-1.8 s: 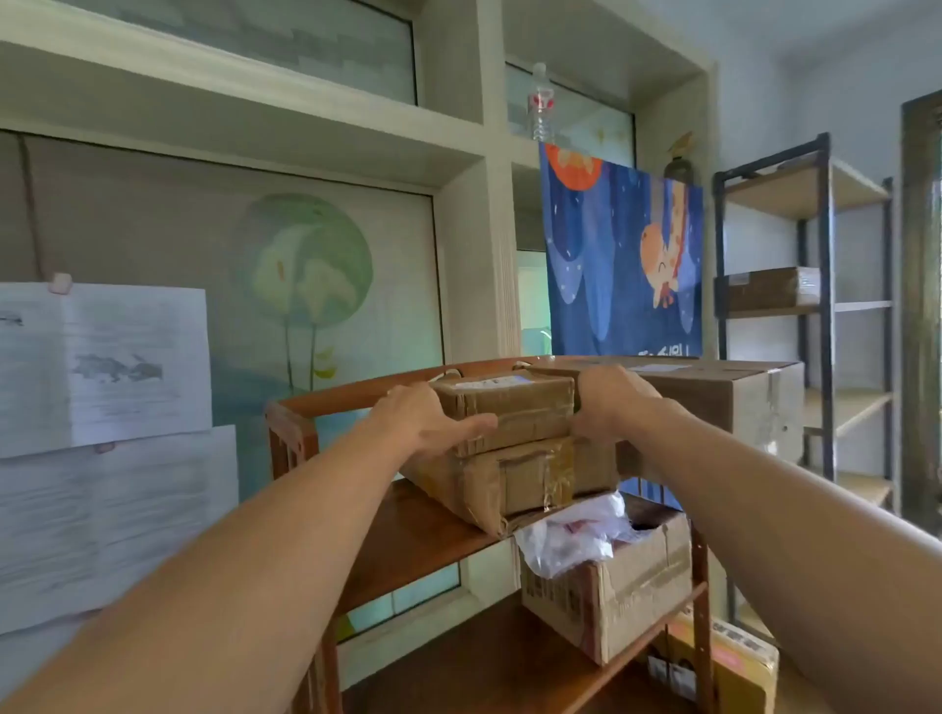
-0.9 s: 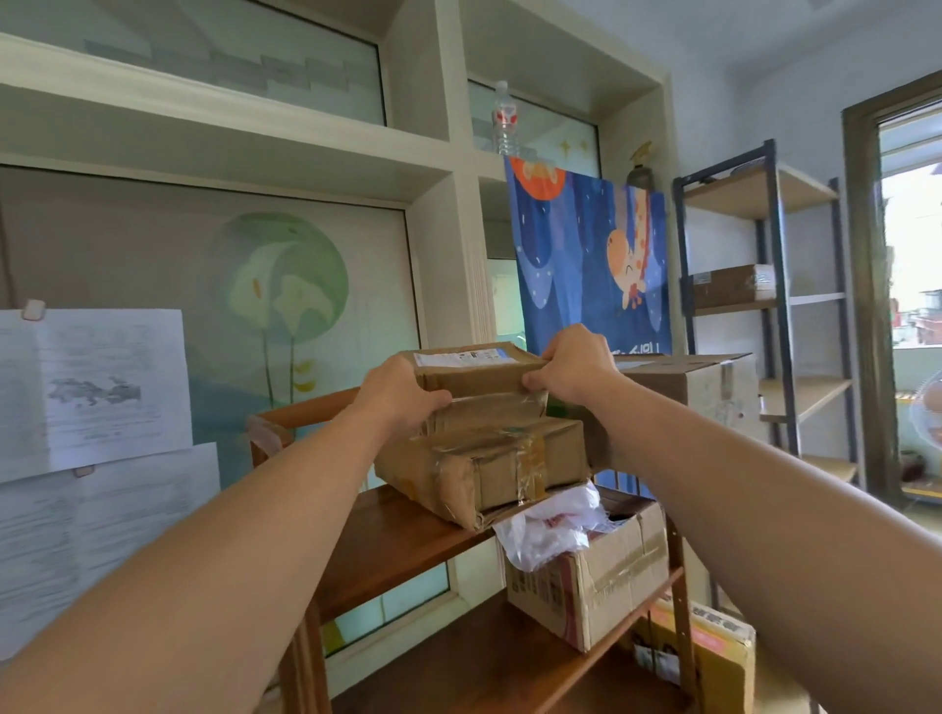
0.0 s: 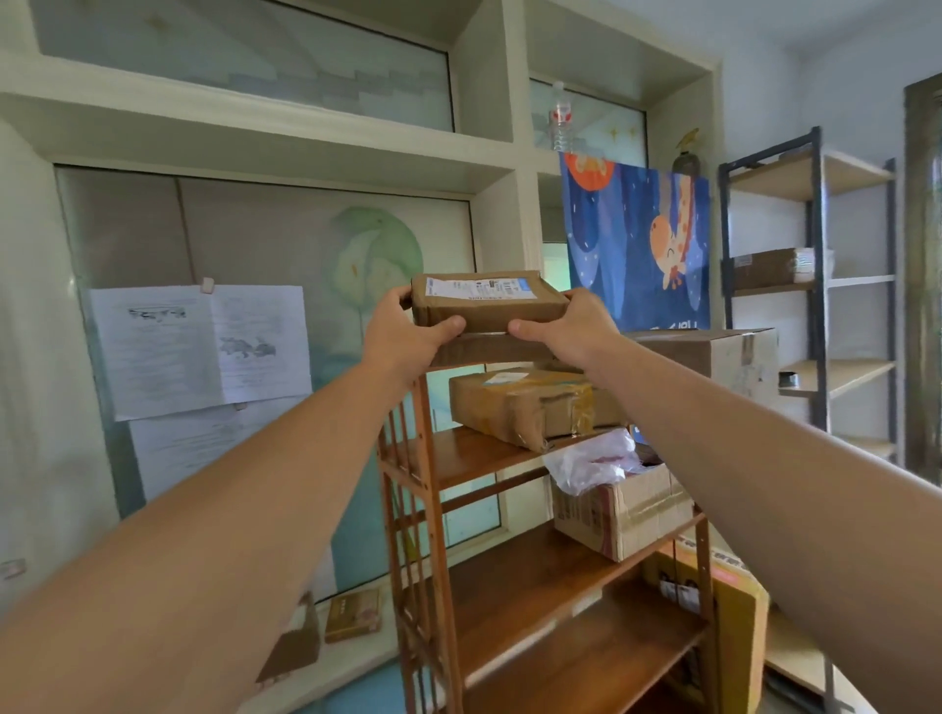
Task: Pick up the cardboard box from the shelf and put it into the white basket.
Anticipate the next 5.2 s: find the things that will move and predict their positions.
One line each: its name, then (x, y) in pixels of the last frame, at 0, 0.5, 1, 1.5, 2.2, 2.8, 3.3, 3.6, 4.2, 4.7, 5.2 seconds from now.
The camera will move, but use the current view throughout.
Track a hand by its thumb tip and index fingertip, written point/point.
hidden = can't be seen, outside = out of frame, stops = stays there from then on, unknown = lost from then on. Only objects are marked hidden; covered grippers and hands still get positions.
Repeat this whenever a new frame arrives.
small cardboard box with white and blue label: (487, 315) (344, 424) (184, 532) outside hidden hidden hidden hidden hidden hidden hidden
left hand: (462, 316)/(417, 285) (296, 427)/(257, 379) (106, 545)/(72, 473) outside unknown
right hand: (511, 321)/(546, 301) (373, 434)/(437, 393) (232, 545)/(330, 467) outside/(186, 549) unknown

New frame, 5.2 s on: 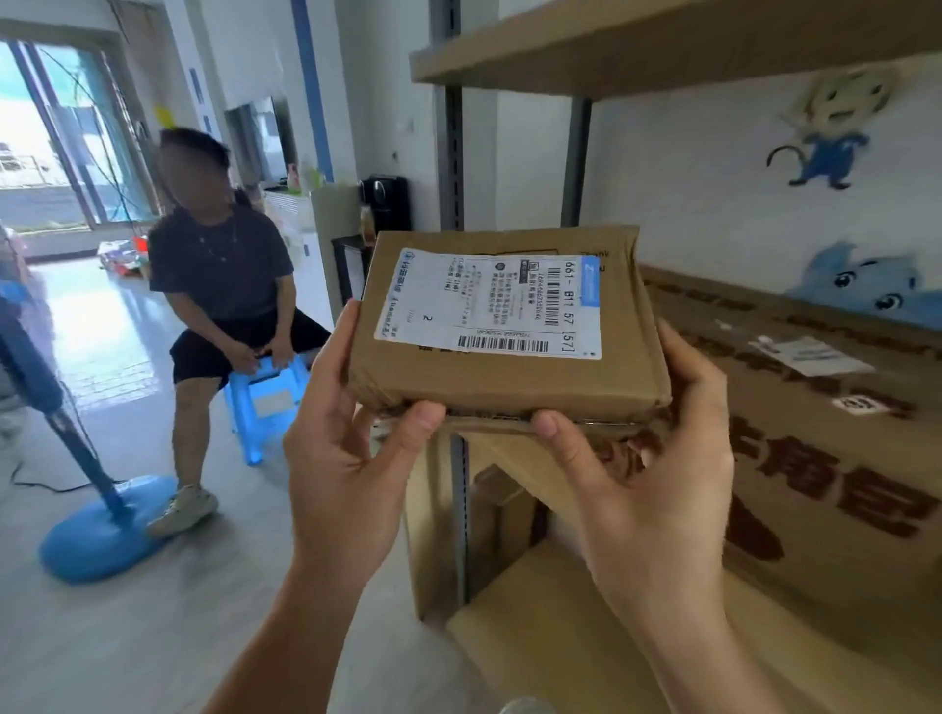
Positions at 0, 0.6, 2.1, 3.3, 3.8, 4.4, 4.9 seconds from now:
small cardboard box with white and blue label: (506, 327) (576, 671) outside outside outside outside outside
left hand: (433, 410)/(356, 312) outside/(421, 692) outside unknown
right hand: (533, 424)/(651, 324) outside outside outside outside outside outside

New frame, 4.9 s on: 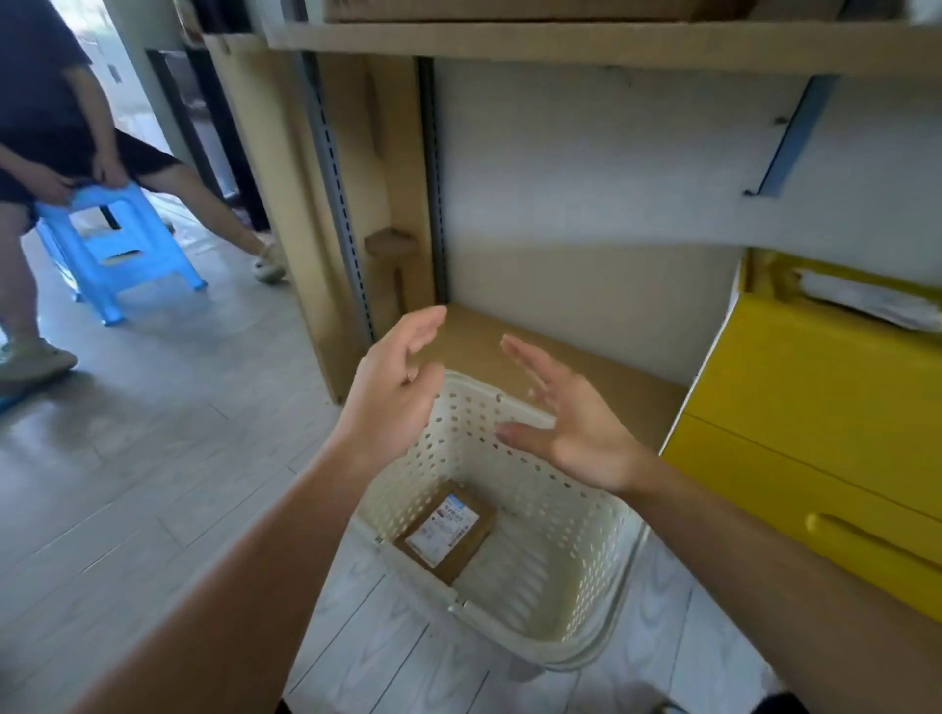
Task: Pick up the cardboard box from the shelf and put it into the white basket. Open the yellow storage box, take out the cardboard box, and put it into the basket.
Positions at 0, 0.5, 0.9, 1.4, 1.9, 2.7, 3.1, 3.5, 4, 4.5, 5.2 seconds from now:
yellow folding storage box lid: (817, 449) (817, 449) (817, 449) (817, 449) (883, 496) (902, 500) (918, 464) (914, 442) outside outside outside
left hand: (429, 363)/(440, 308) (558, 342)/(587, 276) (802, 394)/(843, 318) (928, 465)/outside (806, 407)/(770, 297) (771, 360)/(755, 339) (799, 392)/(756, 358) (709, 453)/(726, 425) (694, 436)/(692, 449) (691, 436)/(680, 441) (693, 424)/(685, 427)
right hand: (485, 429)/(500, 336) (625, 365)/(657, 265) (838, 460)/(897, 340) (912, 574)/outside (924, 563)/outside outside outside outside outside outside outside

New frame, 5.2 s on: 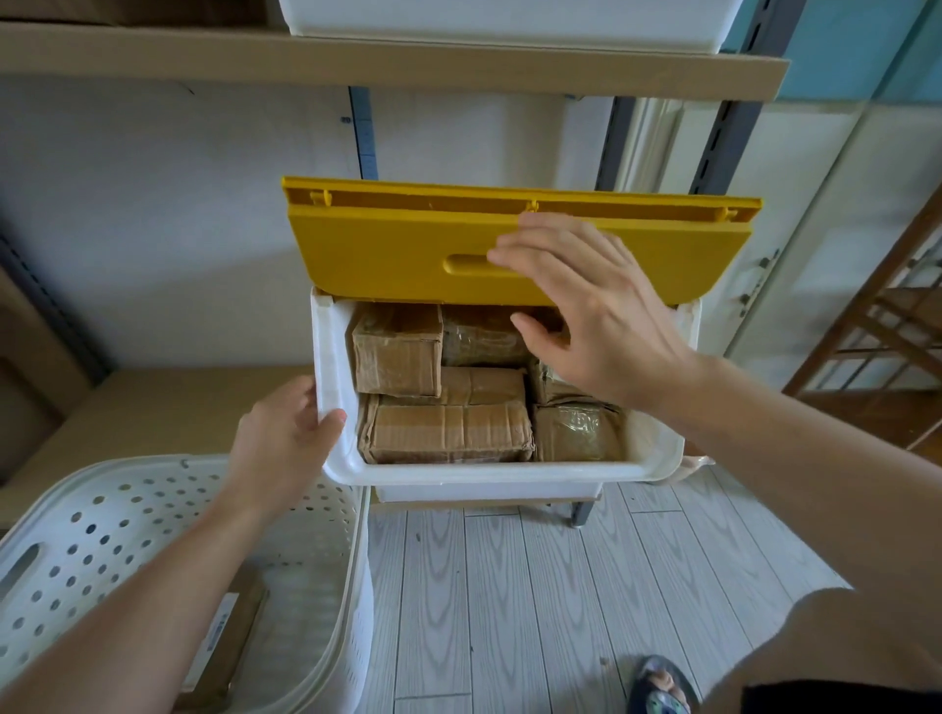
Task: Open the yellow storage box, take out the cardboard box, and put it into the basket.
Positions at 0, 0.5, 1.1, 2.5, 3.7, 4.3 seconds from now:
narrow cardboard box with white label: (397, 350) (397, 350) (408, 356) (347, 427) (124, 410) (100, 421)
left hand: (335, 411)/(332, 416) (374, 391)/(365, 330) (419, 394)/(373, 328) (272, 439)/(301, 395) (37, 400)/(98, 396) (76, 438)/outside
right hand: (518, 310)/(502, 254) (498, 394)/(491, 337) (435, 369)/(437, 344) (368, 387)/(396, 389) (115, 377)/(143, 337) (148, 399)/(115, 390)

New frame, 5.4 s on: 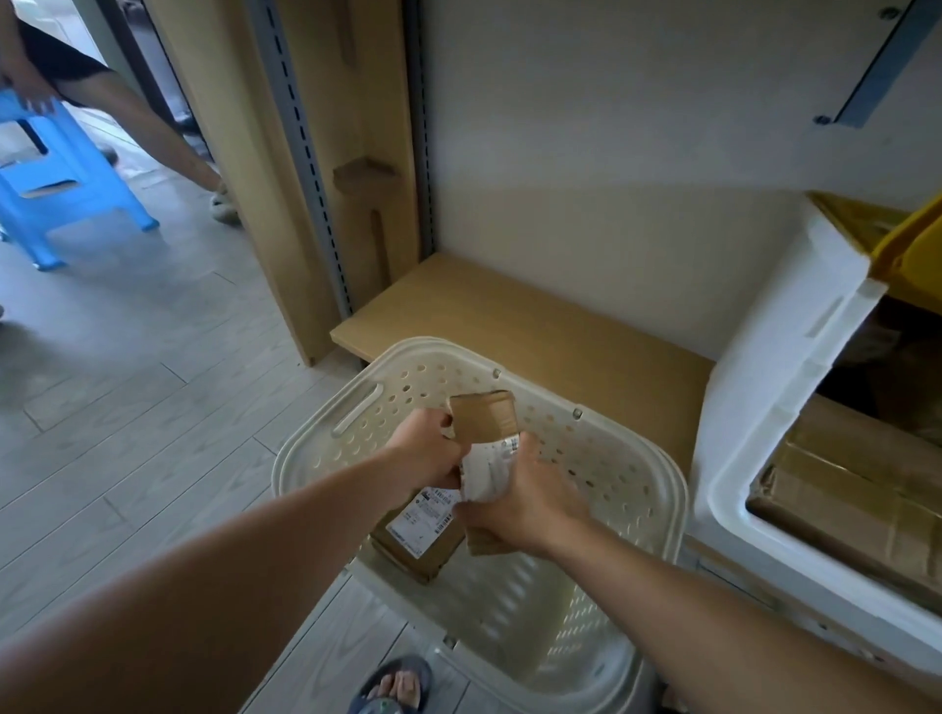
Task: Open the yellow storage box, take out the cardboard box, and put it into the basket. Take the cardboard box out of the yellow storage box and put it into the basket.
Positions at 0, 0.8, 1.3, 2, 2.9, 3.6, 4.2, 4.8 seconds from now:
narrow cardboard box with white label: (489, 468) (513, 522) (516, 528) (525, 538) stops
left hand: (463, 446)/(471, 441) (483, 510)/(483, 519) (478, 530)/(485, 511) (470, 502)/(489, 451) (546, 430)/(529, 303) outside outside outside
right hand: (449, 510)/(507, 446) (533, 558)/(537, 492) (544, 537)/(533, 490) (544, 512)/(531, 494) (649, 457)/(714, 294) outside outside outside

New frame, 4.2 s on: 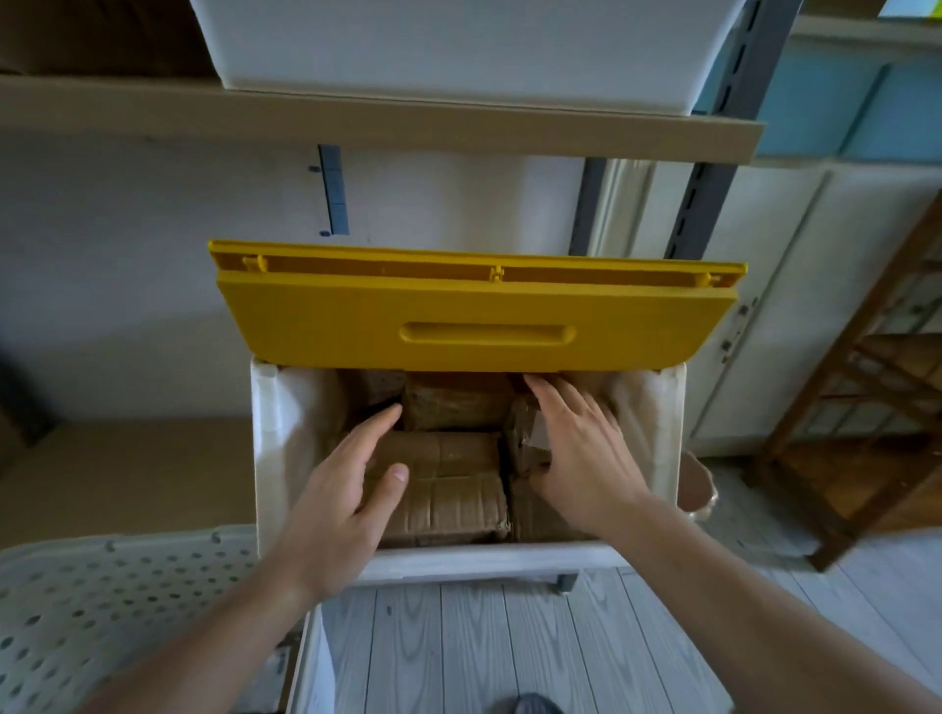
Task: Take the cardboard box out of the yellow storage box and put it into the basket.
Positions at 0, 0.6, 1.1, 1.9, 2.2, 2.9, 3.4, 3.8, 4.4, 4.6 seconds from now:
tape-wrapped cardboard box: (537, 433) (558, 434) (559, 423) (509, 454) (492, 469) (351, 547) (189, 597) (19, 555) outside outside
left hand: (407, 463)/(401, 400) (436, 492)/(434, 430) (454, 509)/(455, 448) (437, 424)/(483, 452) (437, 465)/(471, 487) (271, 642)/(286, 521) (142, 669)/(150, 524) outside outside outside
right hand: (532, 467)/(526, 364) (548, 472)/(536, 389) (545, 460)/(544, 376) (481, 496)/(457, 431) (441, 492)/(439, 463) (409, 419)/(420, 407) (303, 433)/(284, 426) (235, 401)/(189, 423) (56, 420)/(56, 460) (42, 472)/outside

